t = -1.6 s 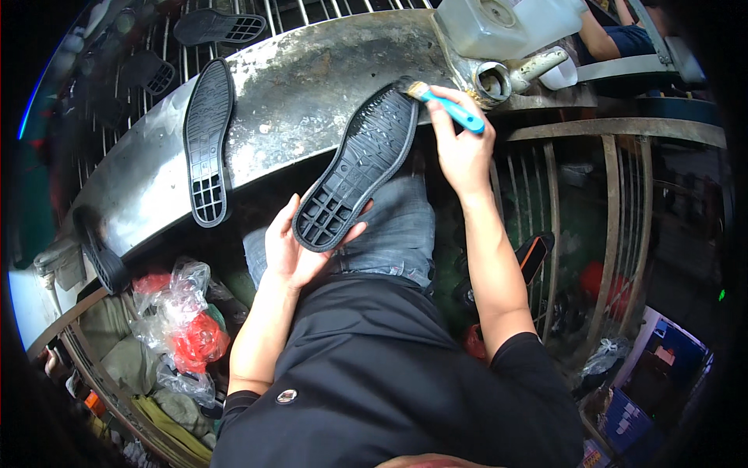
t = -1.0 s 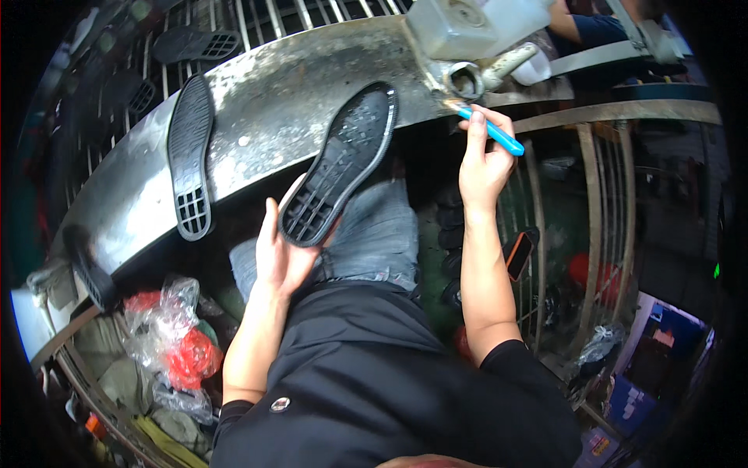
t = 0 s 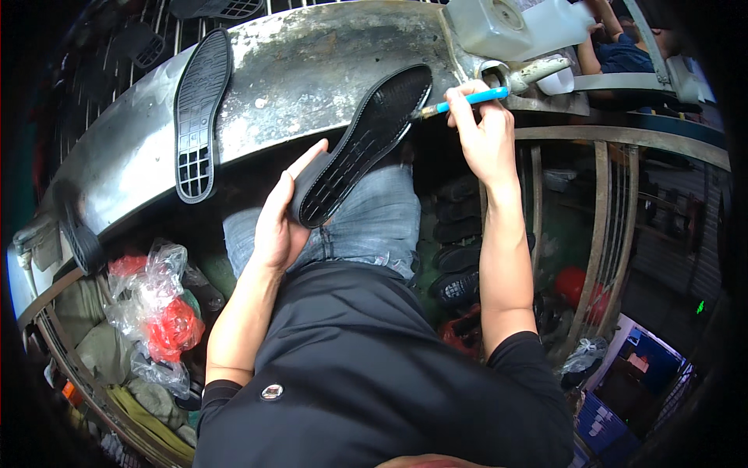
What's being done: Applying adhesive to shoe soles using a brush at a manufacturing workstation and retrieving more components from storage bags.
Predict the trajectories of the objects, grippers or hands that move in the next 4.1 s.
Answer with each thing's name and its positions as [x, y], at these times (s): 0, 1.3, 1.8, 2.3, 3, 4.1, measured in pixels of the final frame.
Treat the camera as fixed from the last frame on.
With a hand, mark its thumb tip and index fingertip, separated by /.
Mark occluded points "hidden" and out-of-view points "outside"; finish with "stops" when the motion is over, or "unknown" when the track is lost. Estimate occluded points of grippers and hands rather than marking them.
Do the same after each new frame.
blue-handled glue brush: [463, 102] [430, 99] [437, 131] [434, 140] [375, 77] [375, 77]
black rubber shoe sole: [363, 143] [343, 113] outside stops
black rubber shoe sole: [201, 115] [201, 115] [201, 115] [204, 97] [222, 70] [285, 62]
bunch of red and clear plastic bags: [160, 307] [160, 307] [160, 307] [160, 307] [160, 307] [151, 252]
left hand: [283, 168]/[321, 146] [269, 137]/[307, 114] outside [230, 153]/[211, 115] [247, 120]/[217, 97] [138, 253]/[120, 253]
right hand: [446, 94]/[450, 101] [409, 96]/[405, 100] [427, 125]/[422, 114] [415, 141]/[426, 121] [358, 134]/[368, 100] [347, 201]/[344, 182]

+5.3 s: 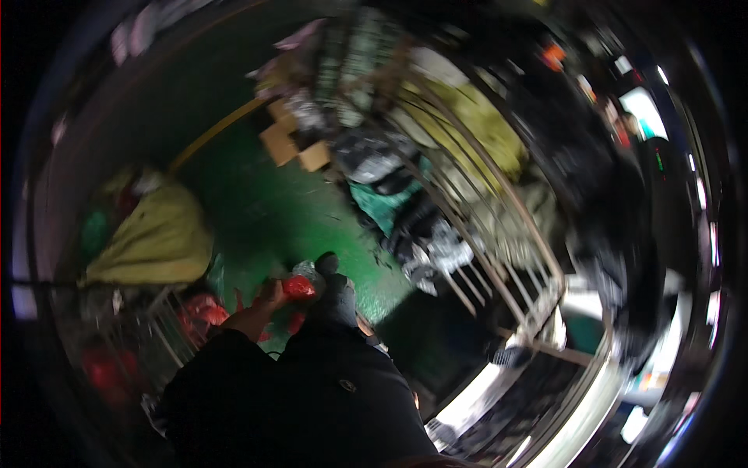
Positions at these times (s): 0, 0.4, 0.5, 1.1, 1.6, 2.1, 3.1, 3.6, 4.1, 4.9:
bunch of red and clear plastic bags: [299, 283] [149, 204] [98, 202] [106, 246] hidden hidden hidden hidden hidden hidden
left hand: [290, 291]/[284, 278] [155, 229]/[145, 225] [101, 229]/[96, 229] [103, 254]/[104, 241] [121, 168]/[130, 163] [105, 118]/[110, 124] [87, 75]/[90, 75] [89, 57]/[91, 59] [94, 49]/[95, 51] [112, 15]/[112, 16]
right hand: [405, 389]/[406, 389] [426, 255]/[423, 258] [399, 225]/[397, 231] [293, 118]/[294, 127] [234, 54]/[238, 56] [168, 66]/[170, 67] [127, 54]/[126, 55] [119, 31]/[120, 31] [120, 32]/[122, 34] [120, 21]/[122, 23]

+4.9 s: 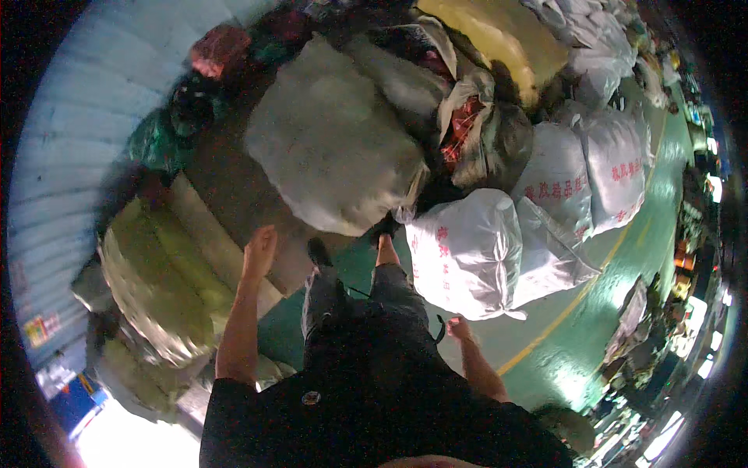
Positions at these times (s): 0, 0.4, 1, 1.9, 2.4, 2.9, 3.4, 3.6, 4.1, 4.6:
clear plastic bag for soles: hidden hidden hidden [411, 50] [401, 56] [403, 204] [399, 381] [373, 385] [444, 420] [483, 434]
stack of black shoe soles: hidden hidden hidden [410, 50] [401, 60] [400, 205] [395, 380] [369, 384] [443, 419] [482, 433]
left hand: [275, 243]/[274, 237] [414, 50]/[416, 49] [357, 73]/[357, 71] [395, 54]/[405, 40] [383, 67]/[404, 53] [407, 195]/[424, 210] [400, 361]/[416, 396] [433, 378]/[436, 388] [521, 387]/[524, 385] [532, 358]/[530, 358]
right hand: [442, 316]/[444, 315] [457, 198]/[455, 197] [441, 117]/[464, 114] [450, 130]/[479, 131] [443, 109]/[469, 109] [401, 208]/[393, 189] [367, 386]/[379, 370] [360, 401]/[364, 391] [392, 415]/[371, 421] [484, 435]/[474, 444]

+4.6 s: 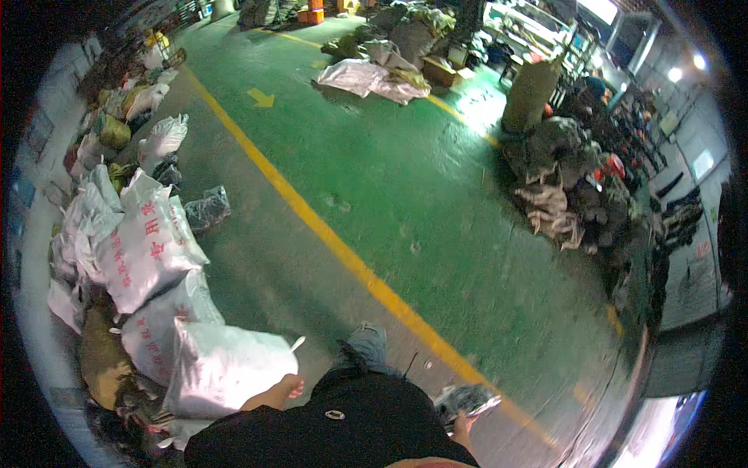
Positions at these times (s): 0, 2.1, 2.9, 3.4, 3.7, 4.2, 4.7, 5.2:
clear plastic bag for soles: [464, 402] hidden hidden [531, 56] [527, 43] stops
stack of black shoe soles: [462, 404] hidden hidden [531, 56] [527, 43] stops
left hand: [305, 378]/[305, 381] [458, 58]/[456, 59] [494, 36]/[493, 37] [490, 45]/[488, 46] [510, 38]/[510, 38] [526, 47]/[526, 45] stops

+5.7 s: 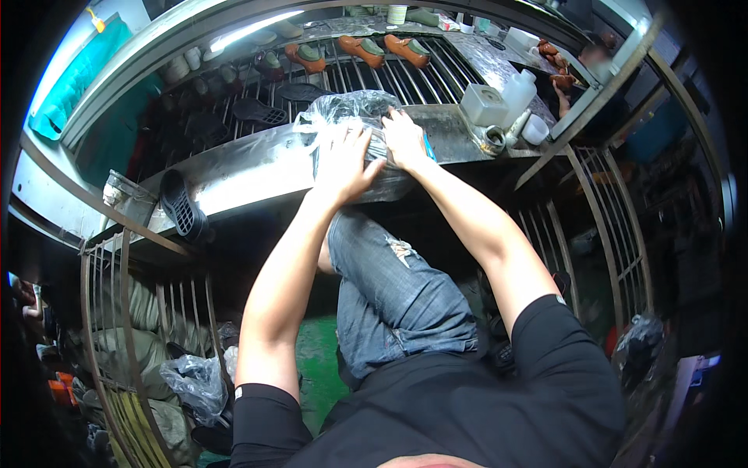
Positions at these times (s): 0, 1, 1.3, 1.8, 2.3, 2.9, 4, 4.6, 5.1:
black rubber shoe sole: [325, 131] [325, 131] [325, 131] [325, 131] [248, 174] [253, 163] stops
clear plastic bag for soles: [356, 138] [355, 159] [353, 152] [344, 162] [337, 165] [337, 149] [350, 144] [346, 167] [331, 173]
stack of black shoe soles: [360, 140] [358, 162] [355, 159] [348, 168] [340, 170] [338, 154] [353, 144] [346, 171] [332, 177]
left hand: [379, 164]/[367, 131] [288, 155]/[295, 165] [301, 132]/[318, 138] [279, 151]/[277, 159] [229, 176]/[220, 173] [358, 178]/[329, 129] [341, 185]/[325, 176] [290, 232]/[290, 219] [283, 209]/[289, 201]
right hand: [381, 132]/[381, 121] [377, 108]/[376, 104] [382, 111]/[380, 107] [373, 112]/[370, 108] [357, 112]/[355, 108] [346, 122]/[348, 123] [372, 181]/[381, 171] [401, 214]/[404, 205] [386, 216]/[379, 176]

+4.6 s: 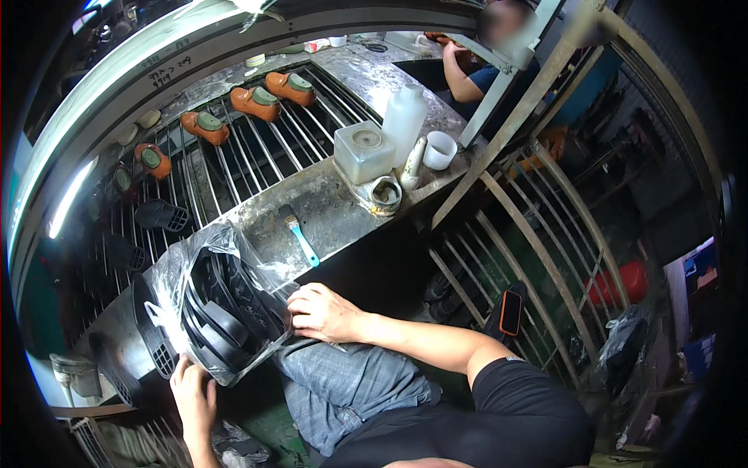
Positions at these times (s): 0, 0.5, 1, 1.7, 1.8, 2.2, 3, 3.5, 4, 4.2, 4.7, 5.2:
clear plastic bag for soles: [222, 302] [210, 317] [167, 327] [181, 303] [186, 306] [188, 306] [225, 369] [231, 414] [234, 413] [248, 395] outside outside
stack of black shoe soles: [226, 304] [215, 318] [183, 333] [186, 305] [186, 305] [189, 299] [186, 292] [180, 304] [163, 343] stops
black rubber shoe sole: hidden hidden hidden hidden hidden hidden hidden [161, 370] [151, 356] [169, 354] [166, 347] [295, 352]
left hand: [207, 384]/[200, 373] [189, 367]/[192, 348] [144, 349]/[149, 341] [140, 364]/[139, 359] [166, 385]/[161, 380] [200, 342]/[168, 318] [249, 400]/[245, 384] [235, 457]/[231, 449] [278, 464]/[273, 455] [300, 457]/[301, 451] outside [220, 462]/[198, 466]
right hand: [297, 335]/[296, 324] [282, 345]/[253, 312] [197, 336]/[189, 281] [215, 254]/[206, 242] [233, 275]/[222, 265] [185, 237]/[194, 209] [294, 443]/[287, 439] [197, 366]/[173, 350] [169, 364]/[164, 357] [167, 346]/[160, 332] [172, 336]/[167, 318] [305, 337]/[298, 326]

